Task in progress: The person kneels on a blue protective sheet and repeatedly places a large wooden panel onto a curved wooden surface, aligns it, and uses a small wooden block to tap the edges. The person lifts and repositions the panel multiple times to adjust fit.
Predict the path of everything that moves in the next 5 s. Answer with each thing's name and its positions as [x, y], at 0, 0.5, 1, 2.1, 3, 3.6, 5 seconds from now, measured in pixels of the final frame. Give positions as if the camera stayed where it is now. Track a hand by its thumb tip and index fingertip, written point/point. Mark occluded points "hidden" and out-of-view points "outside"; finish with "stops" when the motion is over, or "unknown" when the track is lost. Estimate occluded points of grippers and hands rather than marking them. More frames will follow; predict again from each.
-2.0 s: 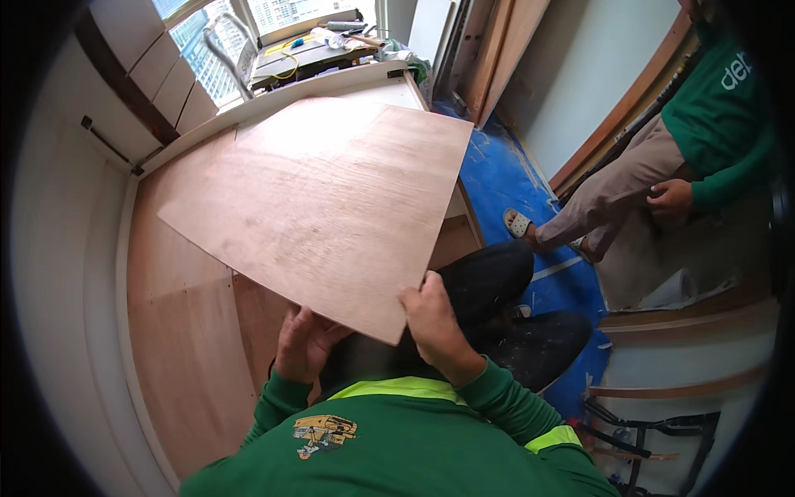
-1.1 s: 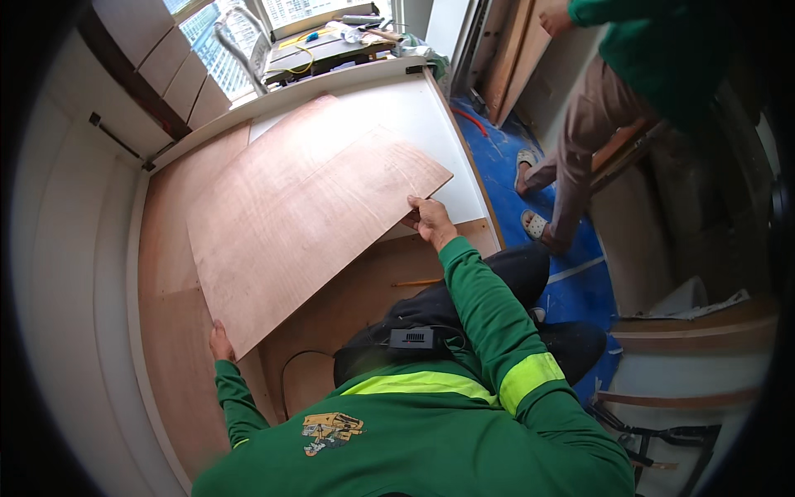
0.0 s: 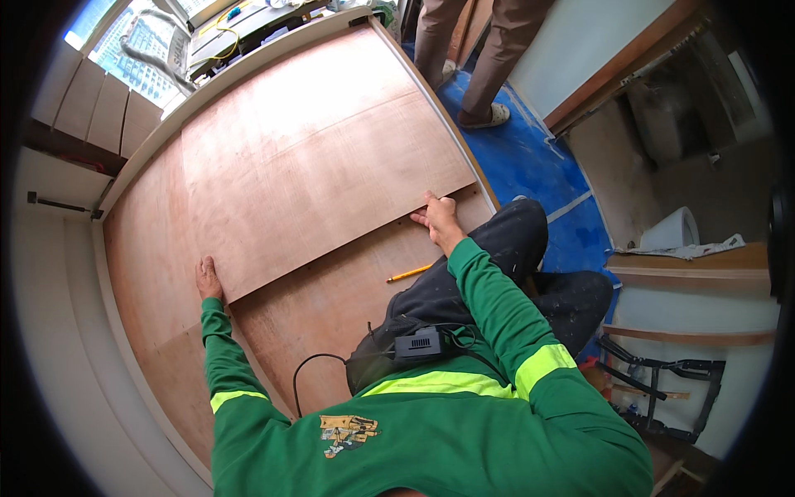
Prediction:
large plywood panel: [317, 155] [316, 159] [327, 163] [315, 185] [321, 191] [310, 165] [310, 168]
left hand: [206, 256]/[202, 257] [206, 257]/[202, 257] [216, 256]/[201, 255] [216, 272]/[205, 273] [258, 296]/[220, 279] [311, 219]/[280, 202] [359, 235]/[347, 209]
right hand: [426, 189]/[421, 196] [416, 196]/[411, 209] [407, 204]/[401, 217] [408, 205]/[404, 220] [400, 210]/[402, 222] [417, 217]/[418, 230] [443, 189]/[454, 183]

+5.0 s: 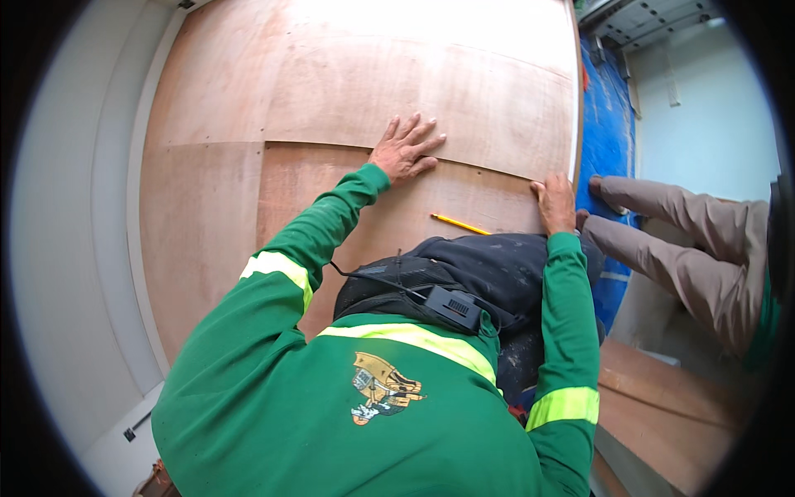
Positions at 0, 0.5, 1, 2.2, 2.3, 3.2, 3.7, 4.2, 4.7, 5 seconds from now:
large plywood panel: [422, 75] [428, 89] [423, 81] [423, 102] [422, 103] [425, 96] stops
left hand: [433, 162]/[438, 132] [371, 105]/[359, 82] [288, 125]/[258, 114] unknown
right hand: [533, 181]/[545, 183] [536, 177]/[548, 183] [440, 101]/[473, 81] [462, 130]/[488, 113] [522, 165]/[541, 151] [561, 290]/[565, 282] [556, 316]/[560, 307] [571, 319]/[574, 312] [584, 302]/[586, 295] [586, 303]/[587, 296]

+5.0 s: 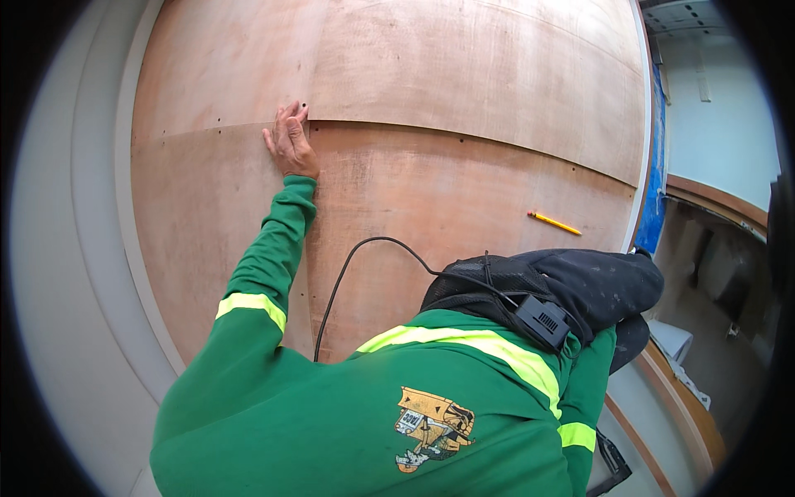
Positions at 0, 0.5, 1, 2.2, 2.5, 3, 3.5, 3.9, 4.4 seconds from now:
large plywood panel: [478, 62] [478, 62] [466, 28] outside outside [532, 8] [559, 87] [610, 119] [610, 99]
left hand: [293, 119]/[307, 107] [298, 116]/[299, 107] [285, 69]/[281, 88] [216, 126]/[242, 138] [215, 30]/[250, 55] [214, 8]/[254, 14] [527, 238]/[533, 223] [631, 298]/[617, 319] [663, 255]/[665, 232]
right hand: [627, 284]/[627, 277] [622, 275]/[621, 268] [656, 296]/[658, 290] [686, 143]/[675, 140] [667, 126]/[652, 122] [723, 181]/[711, 160] [736, 180]/[727, 169] [716, 244]/[709, 231] [660, 255]/[657, 252]

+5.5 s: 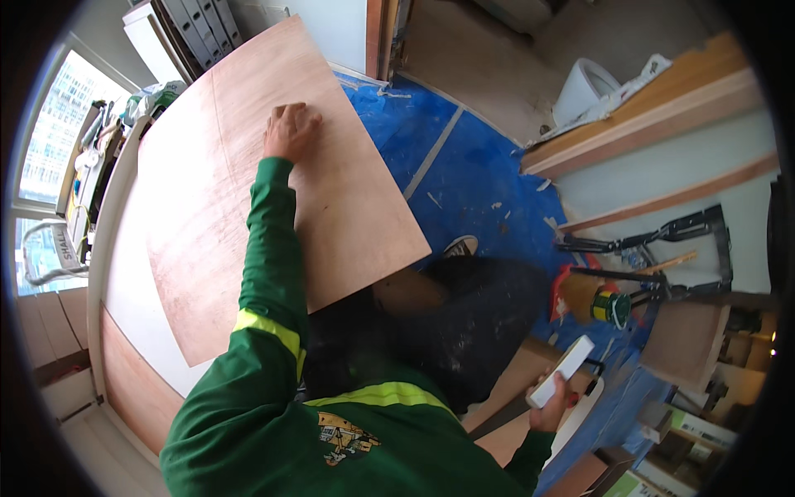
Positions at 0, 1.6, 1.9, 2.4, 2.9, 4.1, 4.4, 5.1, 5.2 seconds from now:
large plywood panel: [267, 193] [275, 199] [274, 198] [274, 190] [275, 197] [275, 192] [276, 192] [280, 212] [279, 214]
small wooden block plane: [560, 372] [332, 63] [370, 134] [351, 101] [321, 42] [329, 58] [328, 44] [398, 195] [410, 219]
left hand: [319, 118]/[304, 106] [318, 103]/[289, 86] [316, 105]/[288, 85] [316, 101]/[287, 85] [323, 101]/[292, 85] [318, 100]/[288, 84] [324, 97]/[294, 81] [310, 97]/[284, 83] [308, 101]/[286, 83]
right hand: [557, 375]/[555, 366] [327, 54]/[328, 71] [374, 139]/[376, 148] [356, 100]/[354, 112] [304, 7]/[299, 33] [331, 55]/[324, 70] [318, 20]/[308, 35] [402, 195]/[399, 210] [417, 223]/[412, 240]

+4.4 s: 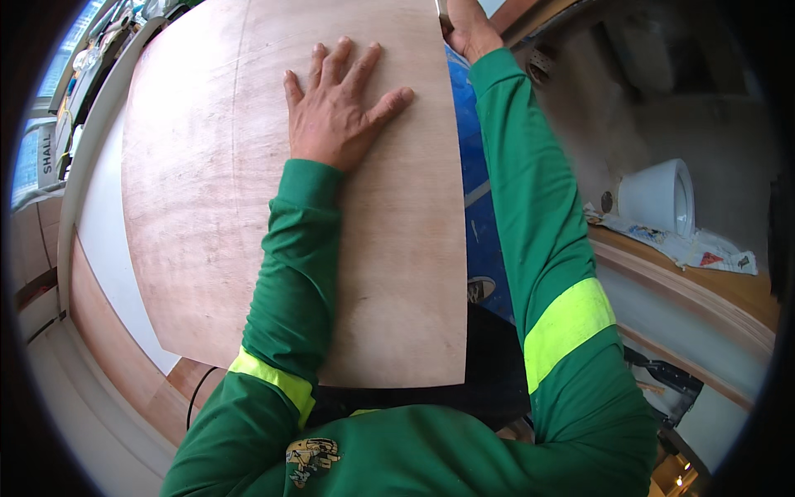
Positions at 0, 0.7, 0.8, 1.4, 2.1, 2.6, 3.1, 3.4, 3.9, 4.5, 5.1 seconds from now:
large plywood panel: [296, 180] [294, 205] [292, 206] [291, 170] [297, 202] [291, 207] [292, 177] [292, 177] [292, 177] [292, 177] [290, 161]
small wooden block plane: [443, 10] [464, 303] [462, 326] [450, 124] [466, 271] [469, 359] [544, 294] [532, 273] [534, 247] [538, 265] [467, 145]
left hand: [413, 100]/[371, 46] [389, 87]/[354, 43] [384, 90]/[358, 43] [395, 92]/[355, 43] [401, 103]/[360, 59] [388, 81]/[361, 36] [573, 289]/[582, 206] [576, 275]/[570, 208] [578, 237]/[544, 179] [582, 255]/[560, 197] [393, 81]/[347, 42]
right hand: outside [471, 315]/[454, 307] [470, 343]/[452, 337] [459, 128]/[436, 120] [440, 8]/[411, 14] [470, 380]/[450, 378] [562, 306]/[530, 291] [537, 277]/[526, 271] [545, 261]/[529, 248] [564, 285]/[535, 272] [475, 148]/[456, 140]

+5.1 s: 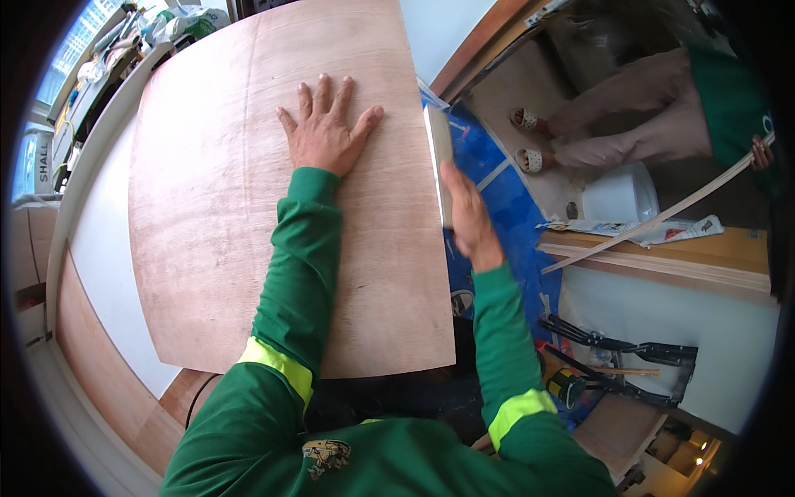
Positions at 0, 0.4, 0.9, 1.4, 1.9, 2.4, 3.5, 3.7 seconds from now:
large plywood panel: [286, 186] [293, 196] [283, 204] [287, 203] [286, 204] [288, 209] [282, 197] [291, 196]
small wooden block plane: [440, 164] [414, 29] [434, 160] [437, 202] [414, 63] [447, 297] [436, 186] [415, 43]
left hand: [380, 114]/[343, 82] [389, 125]/[350, 87] [381, 122]/[345, 81] [377, 120]/[339, 81] [383, 125]/[345, 84] [368, 119]/[339, 76] [381, 125]/[343, 87] [389, 128]/[349, 90]
right hand: [446, 163]/[430, 162] [413, 5]/[391, 17] [443, 158]/[420, 157] [444, 210]/[426, 206] [414, 35]/[390, 47] [456, 306]/[437, 292] [444, 190]/[429, 185] [415, 31]/[399, 40]

